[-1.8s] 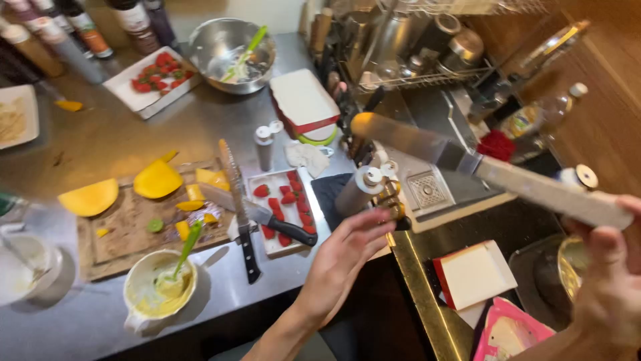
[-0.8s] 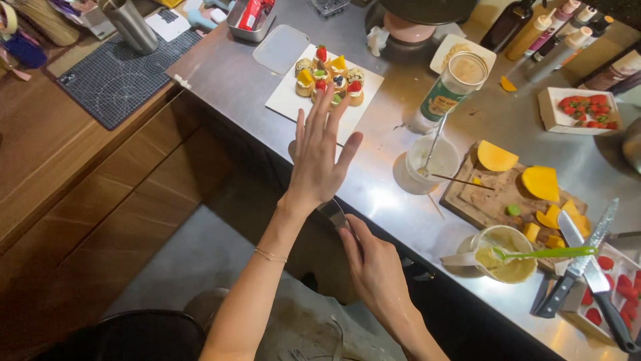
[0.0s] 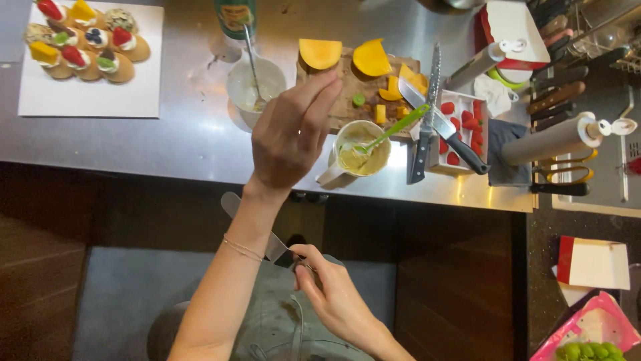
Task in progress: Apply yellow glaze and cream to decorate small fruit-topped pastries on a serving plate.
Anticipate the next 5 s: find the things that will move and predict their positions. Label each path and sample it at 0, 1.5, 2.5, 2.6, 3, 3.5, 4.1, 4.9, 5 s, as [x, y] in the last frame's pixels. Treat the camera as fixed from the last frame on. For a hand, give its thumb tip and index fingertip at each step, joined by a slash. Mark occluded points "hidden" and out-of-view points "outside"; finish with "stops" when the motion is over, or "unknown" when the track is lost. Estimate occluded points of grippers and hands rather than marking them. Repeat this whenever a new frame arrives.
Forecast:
metal offset spatula with wooden handle: [283, 255] [444, 94] [200, 168] [181, 163] [136, 139] [149, 140] [153, 139] [104, 142] [112, 139]
white measuring cup of yellow cream: [361, 149] [374, 131] [381, 140] stops
white square board with fruit pastries: [92, 60] [92, 60] [92, 60] [101, 60] [107, 51] stops
left hand: [327, 103]/[333, 83] [345, 166]/[340, 147] [61, 129]/[42, 112] [57, 127]/[42, 109] [67, 130]/[53, 109] [17, 90]/[8, 69] [15, 88]/[13, 69] [6, 85]/[14, 73] [6, 84]/[15, 72]
right hand: [298, 270]/[290, 252] [429, 124]/[424, 118] [203, 175]/[201, 161] [184, 170]/[186, 159] [135, 152]/[136, 134] [142, 147]/[143, 128] [147, 147]/[151, 129] [100, 152]/[96, 129] [107, 152]/[101, 127]

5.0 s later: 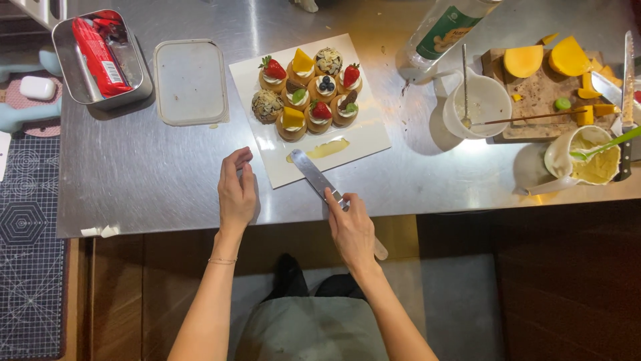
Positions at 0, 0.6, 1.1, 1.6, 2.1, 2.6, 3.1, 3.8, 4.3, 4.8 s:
metal offset spatula with wooden handle: [337, 199] [392, 179] [383, 180] [335, 198] [311, 208] [340, 198] [379, 185] [504, 224] outside [552, 190]
white measuring cup of yellow cream: [586, 156] [586, 156] [586, 156] [586, 156] [586, 156] [586, 156] [586, 156] [586, 156] [586, 156] [603, 157]
left hand: [246, 165]/[245, 150] [246, 165]/[245, 151] [247, 167]/[246, 153] [247, 169]/[246, 155] [234, 168]/[235, 152] [237, 167]/[238, 153] [238, 167]/[238, 153] [233, 180]/[237, 180] outside [576, 189]/[557, 182]
right hand: [331, 212]/[327, 189] [383, 186]/[383, 169] [377, 189]/[378, 171] [330, 208]/[329, 190] [304, 222]/[299, 200] [334, 211]/[331, 188] [369, 197]/[369, 176] [507, 232]/[498, 220] outside outside

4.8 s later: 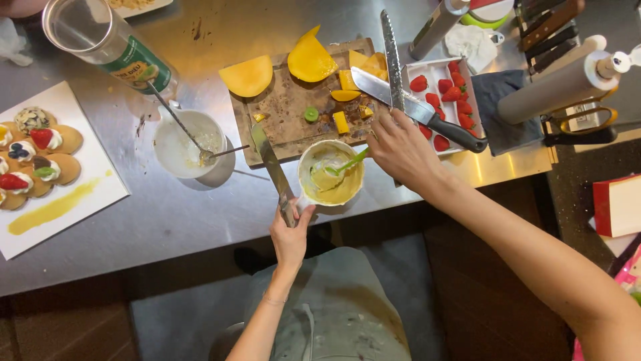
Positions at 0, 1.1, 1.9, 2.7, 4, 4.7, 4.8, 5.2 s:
metal offset spatula with wooden handle: [288, 211] [286, 206] [278, 205] [289, 213] [292, 208] [290, 206] [290, 207] [278, 224]
green silicone spatula: [352, 163] [347, 174] [363, 188] [350, 190] [348, 169] [346, 185] [348, 178] [368, 159]
left hand: [313, 208]/[299, 200] [301, 196]/[294, 206] [286, 198]/[303, 205] [297, 210]/[307, 199] [296, 207]/[303, 191] [295, 205]/[299, 188] [295, 206]/[299, 189] [284, 228]/[299, 218]
right hand: [384, 143]/[383, 128] [360, 174]/[368, 176] [387, 210]/[371, 186] [374, 200]/[357, 189] [369, 178]/[363, 169] [371, 186]/[359, 180] [371, 171]/[367, 167] [397, 151]/[389, 159]

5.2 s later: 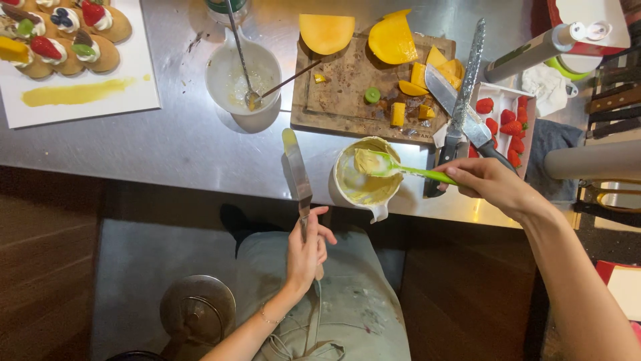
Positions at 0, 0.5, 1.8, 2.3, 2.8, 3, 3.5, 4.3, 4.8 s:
metal offset spatula with wooden handle: [304, 210] [314, 205] [312, 198] [388, 216] [433, 192] [430, 189] [416, 183] [451, 221] [205, 177]
green silicone spatula: [411, 170] [382, 179] [401, 154] [406, 151] stops
white measuring cup of yellow cream: [368, 173] [361, 169] [365, 159] [365, 159] [365, 159] [365, 159] [356, 159] [358, 167] [358, 167]
left hand: [311, 215]/[325, 209] [316, 209]/[328, 197] [304, 209]/[328, 205] [371, 233]/[385, 229] [339, 212]/[344, 208] [338, 203]/[334, 183] [343, 204]/[335, 174] [276, 207]/[280, 188] [25, 150]/[23, 147]
right hand: [446, 171]/[432, 176] [412, 198]/[393, 181] [425, 144]/[436, 130] [379, 242]/[384, 216] [431, 198]/[433, 182] [436, 186]/[424, 178] [410, 178]/[399, 166] [443, 214]/[426, 209] [209, 190]/[205, 165]

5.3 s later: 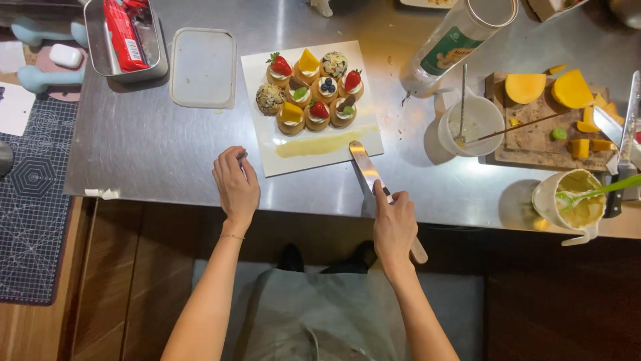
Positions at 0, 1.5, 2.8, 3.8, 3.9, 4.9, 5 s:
metal offset spatula with wooden handle: [384, 194] [323, 194] [395, 182] [302, 193] [295, 195] [343, 191] [357, 190]
left hand: [246, 161]/[243, 151] [242, 160]/[242, 145] [241, 163]/[242, 145] [238, 165]/[238, 145] [236, 165]/[236, 145] [232, 164]/[231, 143] [233, 164]/[231, 144]
right hand: [382, 205]/[379, 182] [320, 208]/[320, 183] [388, 194]/[395, 172] [298, 207]/[298, 183] [292, 209]/[291, 184] [337, 207]/[338, 180] [350, 205]/[351, 180]

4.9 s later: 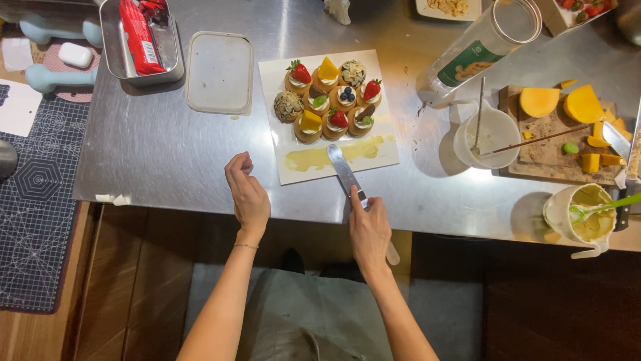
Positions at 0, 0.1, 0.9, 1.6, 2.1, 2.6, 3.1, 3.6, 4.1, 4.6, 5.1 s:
metal offset spatula with wooden handle: [360, 198] [373, 196] outside [634, 210] [638, 209] [549, 254] [405, 217] [392, 218] [356, 232] [374, 227] [385, 223]
left hand: [248, 176]/[247, 155] [249, 176]/[247, 156] [244, 191]/[242, 197] [542, 230]/[536, 193] [521, 233]/[507, 198] [301, 235]/[292, 224] [266, 195]/[258, 183] [264, 190]/[257, 178] [259, 188]/[253, 176] stops
right hand: [354, 214]/[354, 188] [367, 211]/[367, 186] outside [629, 209]/[610, 201] [626, 210]/[608, 199] [560, 279]/[550, 249] [408, 232]/[396, 205] [392, 232]/[387, 211] [355, 246]/[347, 219] [374, 245]/[366, 214] [381, 233]/[378, 211]

